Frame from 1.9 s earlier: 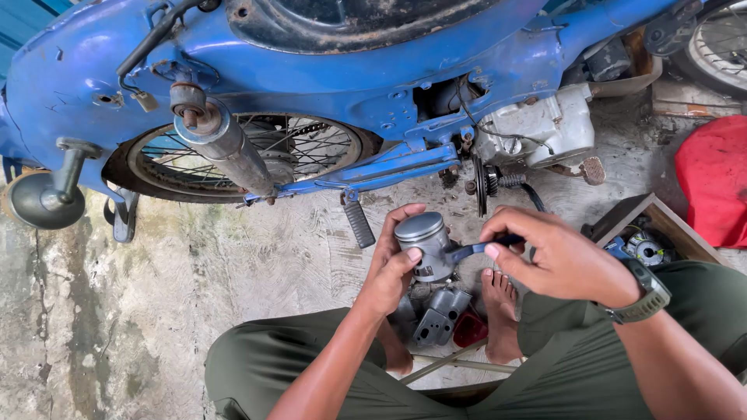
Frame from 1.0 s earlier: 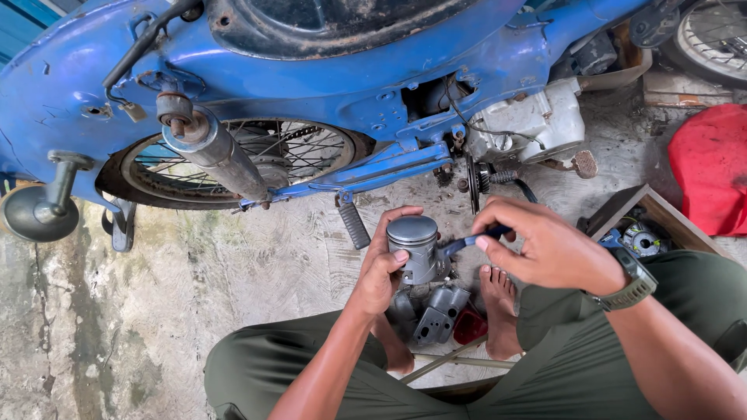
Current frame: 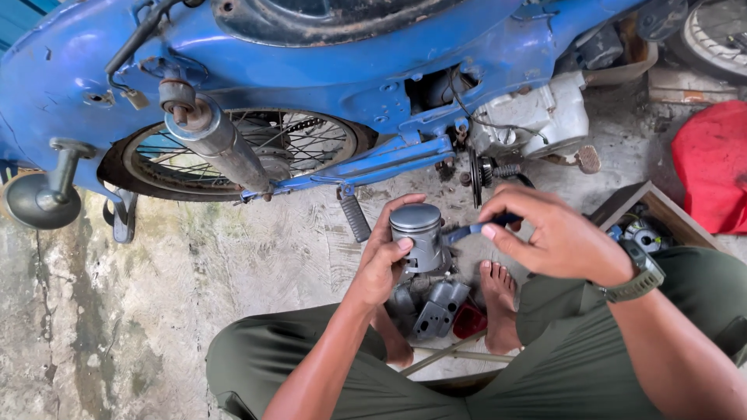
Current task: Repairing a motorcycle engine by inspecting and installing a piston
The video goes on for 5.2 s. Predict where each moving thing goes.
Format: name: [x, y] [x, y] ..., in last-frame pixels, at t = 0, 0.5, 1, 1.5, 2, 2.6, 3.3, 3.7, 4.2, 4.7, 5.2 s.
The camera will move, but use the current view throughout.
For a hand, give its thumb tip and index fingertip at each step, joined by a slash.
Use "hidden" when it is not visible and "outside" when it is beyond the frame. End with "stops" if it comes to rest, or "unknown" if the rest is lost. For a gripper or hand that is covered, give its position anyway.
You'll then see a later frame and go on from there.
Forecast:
silver piston: [419, 237] [420, 237] [390, 215] [385, 220] [443, 297] [412, 237] [402, 227] [380, 218] [369, 213] [367, 217] [374, 210]
small blue-handled wire brush: [476, 229] [472, 230] [466, 230] [438, 357] [444, 393] [456, 327] [440, 259] [447, 250] [454, 241] [458, 234] [445, 310]
gray metal engine housing with holes: [440, 310] [440, 310] [440, 310] [440, 310] [440, 310] [440, 310] [440, 310] [440, 310] [422, 302] [424, 253] [397, 223]
folding stool with metal legs: [453, 369] [453, 369] [453, 369] [431, 369] [453, 384] [449, 354] stops
left hand: [409, 244]/[422, 199] [413, 243]/[424, 199] [384, 219]/[384, 176] [372, 224]/[382, 177] [441, 306]/[450, 247] [404, 250]/[421, 179] [394, 236]/[412, 179] [369, 226]/[387, 178] [356, 220]/[377, 173] [356, 225]/[376, 178] [362, 219]/[382, 173]
right hand: [486, 230]/[481, 224] [483, 233]/[477, 225] [478, 242]/[478, 237] [462, 377]/[449, 345] outside/[461, 404] [479, 359]/[478, 337] [443, 272]/[453, 265] [464, 331]/[432, 302] [466, 308]/[436, 295] [462, 262]/[444, 243] [463, 325]/[454, 304]

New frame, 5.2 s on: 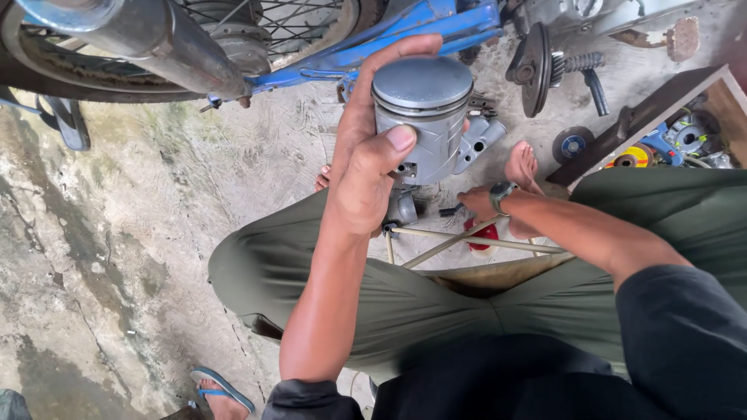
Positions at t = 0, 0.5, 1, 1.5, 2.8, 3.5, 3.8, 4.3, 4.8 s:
silver piston: [421, 118] [415, 120] [419, 124] [398, 115] [413, 117] [401, 117] [396, 122] [352, 108] [349, 103]
small blue-handled wire brush: [454, 210] [437, 197] [445, 202] [453, 208] [468, 136] [469, 131] hidden hidden hidden
red plastic cup: [481, 234] [463, 213] [442, 200] [391, 167] [391, 167] [391, 167] [391, 167] hidden hidden
left hand: [409, 136]/[431, 48] [402, 137]/[425, 43] [406, 141]/[429, 46] [382, 135]/[410, 37] [396, 133]/[423, 37] [386, 135]/[416, 36] [378, 141]/[409, 38] [326, 131]/[361, 22] [323, 124]/[359, 25]
right hand: [473, 225]/[464, 203] [464, 199]/[455, 196] [438, 170]/[439, 167] [471, 195]/[476, 196] [465, 142]/[465, 133] [478, 135]/[483, 122] [408, 178]/[412, 181] [384, 178]/[384, 174] [389, 181]/[384, 171]

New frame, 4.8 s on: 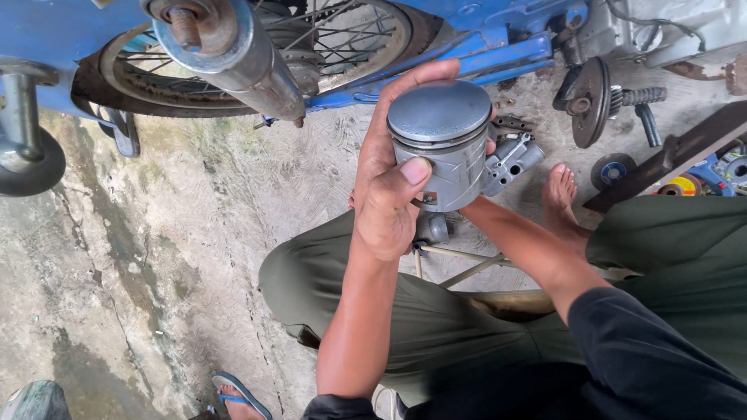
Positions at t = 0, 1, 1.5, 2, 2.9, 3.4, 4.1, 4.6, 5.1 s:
silver piston: [440, 144] [470, 161] [466, 162] [481, 159] [455, 148] [475, 141] [487, 140] [477, 133] [479, 132]
small blue-handled wire brush: hidden [602, 140] [507, 148] hidden hidden hidden hidden hidden hidden
small gray cylindrical engine part: [433, 228] [433, 228] [433, 228] [433, 228] [433, 228] [433, 228] [434, 229] [445, 194] [452, 189]
left hand: [425, 166]/[448, 69] [460, 183]/[476, 85] [462, 183]/[470, 94] [480, 176]/[500, 98] [444, 169]/[472, 82] [473, 157]/[491, 76] [486, 150]/[497, 80] [468, 146]/[493, 66] [472, 146]/[492, 67]
right hand: [425, 201]/[421, 191] [456, 134]/[455, 124] [470, 146]/[468, 133] [468, 150]/[471, 147] [428, 186]/[424, 176] [439, 200]/[429, 187] [432, 232]/[435, 201] [449, 184]/[454, 170] [441, 161]/[448, 145]

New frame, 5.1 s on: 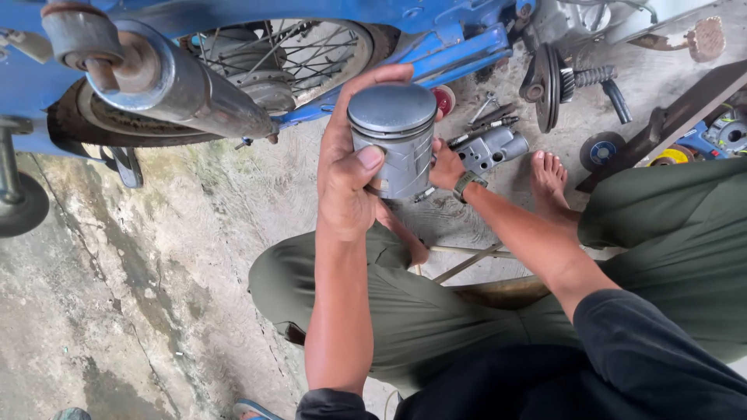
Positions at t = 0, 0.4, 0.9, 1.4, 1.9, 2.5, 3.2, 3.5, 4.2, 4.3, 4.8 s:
silver piston: [393, 139] [396, 143] [426, 154] [482, 142] [534, 123] [536, 132] [542, 131] [555, 158] [559, 133] [549, 133] [556, 141]
small blue-handled wire brush: hidden hidden [478, 193] outside outside [663, 61] [681, 92] [694, 104] [673, 98] [689, 62] [667, 180]
small gray cylindrical engine part: [434, 188] [437, 182] [442, 173] [442, 173] [442, 173] hidden hidden hidden hidden hidden hidden
left hand: [378, 154]/[403, 75] [382, 158]/[407, 78] [384, 141]/[436, 74] [421, 116]/[505, 57] [504, 100]/[545, 50] [510, 99]/[559, 55] [547, 149]/[527, 48] [591, 206]/[525, 66] [594, 168]/[533, 38] [591, 165]/[532, 35] [595, 166]/[555, 63]
right hand: [422, 162]/[428, 145] [428, 166]/[431, 137] [495, 205]/[486, 187] outside outside [672, 65]/[680, 35] [687, 91]/[691, 69] [705, 99]/[710, 76] [636, 157]/[643, 20] [693, 89]/[686, 5] [654, 191]/[654, 173]

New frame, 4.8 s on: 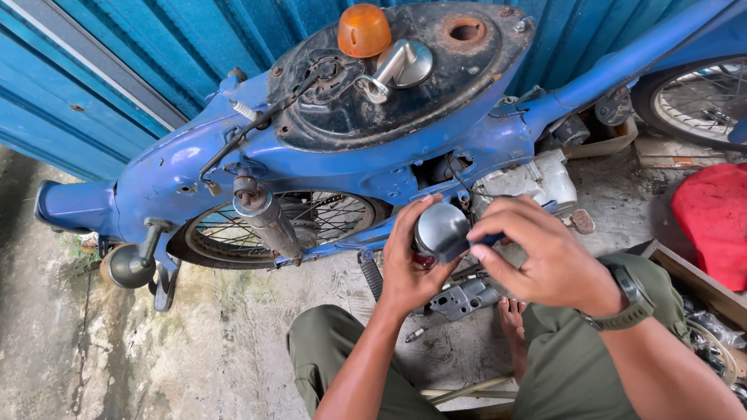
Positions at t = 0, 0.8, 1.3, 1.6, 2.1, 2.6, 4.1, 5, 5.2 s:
silver piston: [441, 232] [427, 246] [430, 243] [423, 237] [427, 239] [432, 242] [425, 242] stops
small blue-handled wire brush: [479, 243] [449, 264] [466, 227] [460, 224] [452, 247] [459, 234] [458, 233] [448, 249] [460, 224]
left hand: [467, 249]/[429, 199] [449, 259]/[418, 215] [457, 260]/[422, 212] [448, 256]/[414, 209] [457, 265]/[415, 206] [465, 274]/[418, 207] [456, 266]/[409, 212] stops
right hand: [477, 249]/[471, 238] [458, 267]/[458, 254] [481, 231]/[475, 220] [477, 230]/[469, 221] [470, 254]/[459, 245] [476, 235]/[467, 227] [474, 236]/[464, 226] [461, 252]/[453, 243] [473, 225]/[467, 216]

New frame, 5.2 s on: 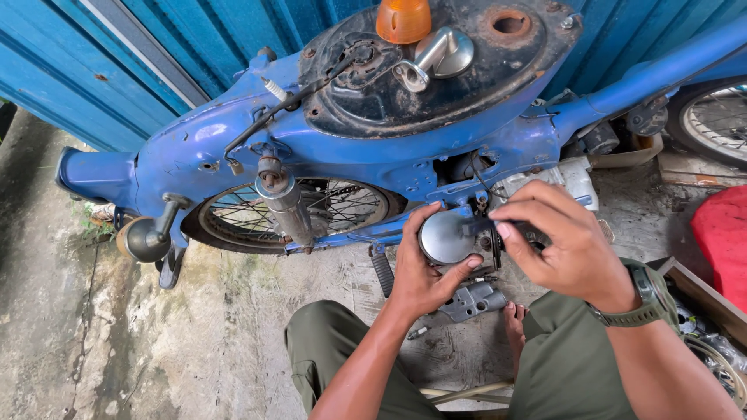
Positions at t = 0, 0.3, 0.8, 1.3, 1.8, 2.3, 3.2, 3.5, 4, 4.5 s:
small blue-handled wire brush: [488, 223] [481, 225] [479, 232] [477, 244] [486, 218] [485, 232] [487, 223] [487, 225] [508, 211] [502, 211]
left hand: [477, 261]/[437, 206] [476, 261]/[436, 206] [473, 260]/[434, 205] [474, 260]/[430, 205] [471, 258]/[432, 205] [462, 264]/[439, 208] [412, 236]/[431, 204] [410, 240]/[433, 205] [409, 239]/[435, 209] [415, 236]/[429, 206]
right hand: [502, 226]/[496, 216] [498, 228]/[486, 218] [495, 235]/[484, 224] [492, 252]/[481, 237] [500, 223]/[490, 210] [502, 238]/[489, 225] [499, 229]/[485, 220] [499, 232]/[486, 223] [507, 213]/[501, 202] [501, 212]/[496, 201]

